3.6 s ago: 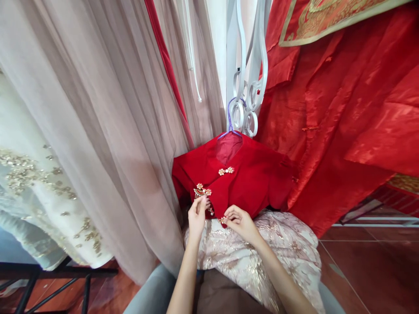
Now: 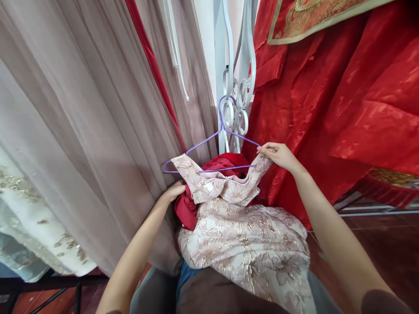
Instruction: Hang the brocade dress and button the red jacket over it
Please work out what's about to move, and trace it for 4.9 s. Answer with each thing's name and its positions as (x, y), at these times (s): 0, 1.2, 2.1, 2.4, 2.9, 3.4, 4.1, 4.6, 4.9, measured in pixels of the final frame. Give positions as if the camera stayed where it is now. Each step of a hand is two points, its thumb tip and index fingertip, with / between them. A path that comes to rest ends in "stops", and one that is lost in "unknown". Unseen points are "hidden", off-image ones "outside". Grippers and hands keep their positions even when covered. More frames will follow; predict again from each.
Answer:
red velvet jacket: (213, 170) (221, 175) stops
left hand: (192, 176)/(193, 174) (183, 186)/(182, 185) (197, 155)/(196, 155) (199, 157)/(198, 157) (171, 162)/(170, 163) (163, 162)/(161, 163) (187, 169)/(188, 172) (187, 183)/(187, 181) unknown
right hand: (258, 149)/(259, 155) (293, 169)/(291, 170) (297, 166)/(297, 166) (285, 154)/(285, 156) (260, 151)/(259, 153) (260, 150)/(259, 152) (264, 157)/(257, 165) unknown

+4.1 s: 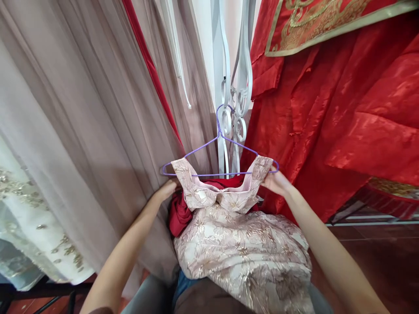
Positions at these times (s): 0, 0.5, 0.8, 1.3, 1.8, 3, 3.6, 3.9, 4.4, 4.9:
red velvet jacket: (219, 183) (220, 184) (220, 181) (219, 177) (224, 164) (233, 173) (230, 175) (226, 166) (223, 165) (226, 170)
left hand: (186, 174)/(187, 178) (186, 189)/(186, 187) unknown

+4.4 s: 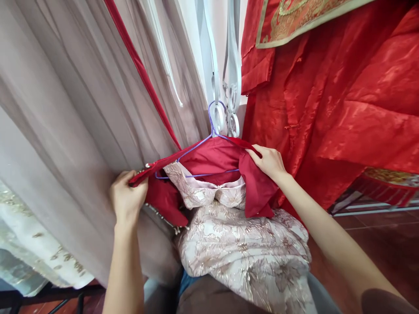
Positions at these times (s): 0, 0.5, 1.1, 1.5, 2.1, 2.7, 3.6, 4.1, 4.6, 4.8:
red velvet jacket: (216, 163) (221, 168) (222, 175) (220, 180) stops
left hand: (145, 180)/(141, 188) (200, 190)/(200, 193) (217, 181)/(216, 181) (212, 182)/(212, 181) (214, 184)/(214, 181) (216, 183)/(218, 181) stops
right hand: (248, 151)/(247, 150) (251, 154)/(251, 150) (236, 175)/(240, 182) (221, 190)/(225, 184) (221, 181)/(218, 178) (224, 178)/(217, 173) stops

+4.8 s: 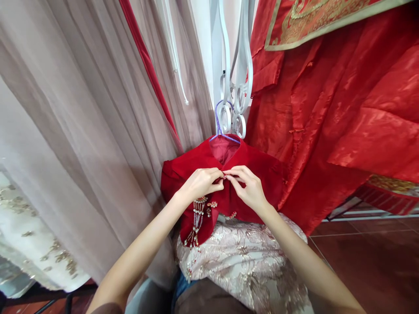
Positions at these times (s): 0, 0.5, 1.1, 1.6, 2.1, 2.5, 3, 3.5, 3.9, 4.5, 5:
left hand: (221, 180)/(221, 182) (220, 180)/(217, 178) (217, 202)/(229, 198) (214, 210)/(212, 205) (203, 204)/(197, 202) (202, 199)/(196, 200) (200, 198)/(196, 198) (197, 194)/(199, 194) (204, 200)/(199, 195) (201, 200)/(200, 195) (190, 202)/(185, 203)
right hand: (230, 177)/(223, 175) (236, 184)/(238, 181) (240, 207)/(241, 207) (221, 217)/(223, 210) (222, 218)/(219, 217) (225, 217)/(217, 219) (224, 215)/(217, 217) (206, 197)/(201, 192) (206, 198)/(201, 194) (205, 198)/(201, 192) (215, 200)/(209, 196)

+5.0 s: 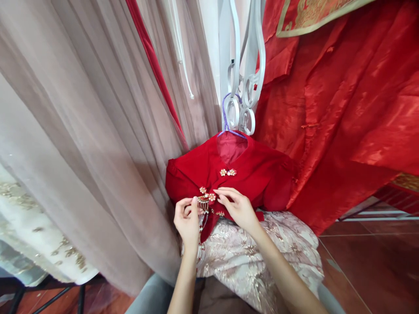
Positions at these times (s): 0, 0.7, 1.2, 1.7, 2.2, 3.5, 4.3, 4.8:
left hand: (196, 200)/(191, 201) (213, 214)/(207, 205) (218, 216)/(216, 214) (217, 219)/(215, 216) (218, 218)/(217, 215) (195, 215)/(194, 213) (219, 224)/(218, 221) (210, 207)/(208, 202)
right hand: (222, 198)/(215, 194) (221, 214)/(221, 209) (223, 216)/(228, 214) (227, 222)/(227, 222) (224, 217)/(217, 207) (256, 200)/(253, 195) (225, 220)/(223, 214) (227, 223)/(226, 219)

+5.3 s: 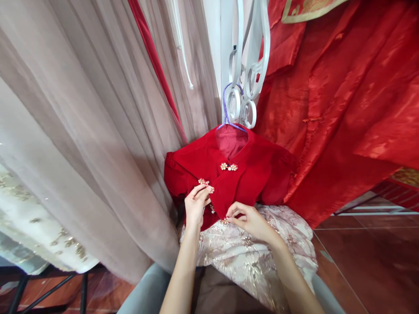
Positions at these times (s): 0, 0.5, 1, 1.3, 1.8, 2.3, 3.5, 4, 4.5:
red velvet jacket: (229, 175) (230, 176) (231, 175) (231, 176) (232, 175) (232, 175) (232, 176) (229, 157) hidden
pale pink brocade dress: (249, 247) (249, 247) (249, 247) (249, 247) (249, 247) (249, 247) (249, 247) (249, 247) (250, 234)
left hand: (211, 188)/(207, 186) (226, 174)/(227, 167) (232, 171)/(231, 170) (232, 170)/(231, 170) (234, 172)/(233, 170) (231, 165)/(229, 165) (210, 159)/(217, 157) (177, 168)/(176, 160) unknown
right hand: (227, 220)/(228, 218) (232, 220)/(233, 219) (232, 220)/(234, 219) (232, 219)/(234, 218) (233, 219)/(234, 218) (233, 218)/(236, 218) (227, 171)/(222, 160) (248, 161)/(271, 150) (273, 136)/(270, 153)

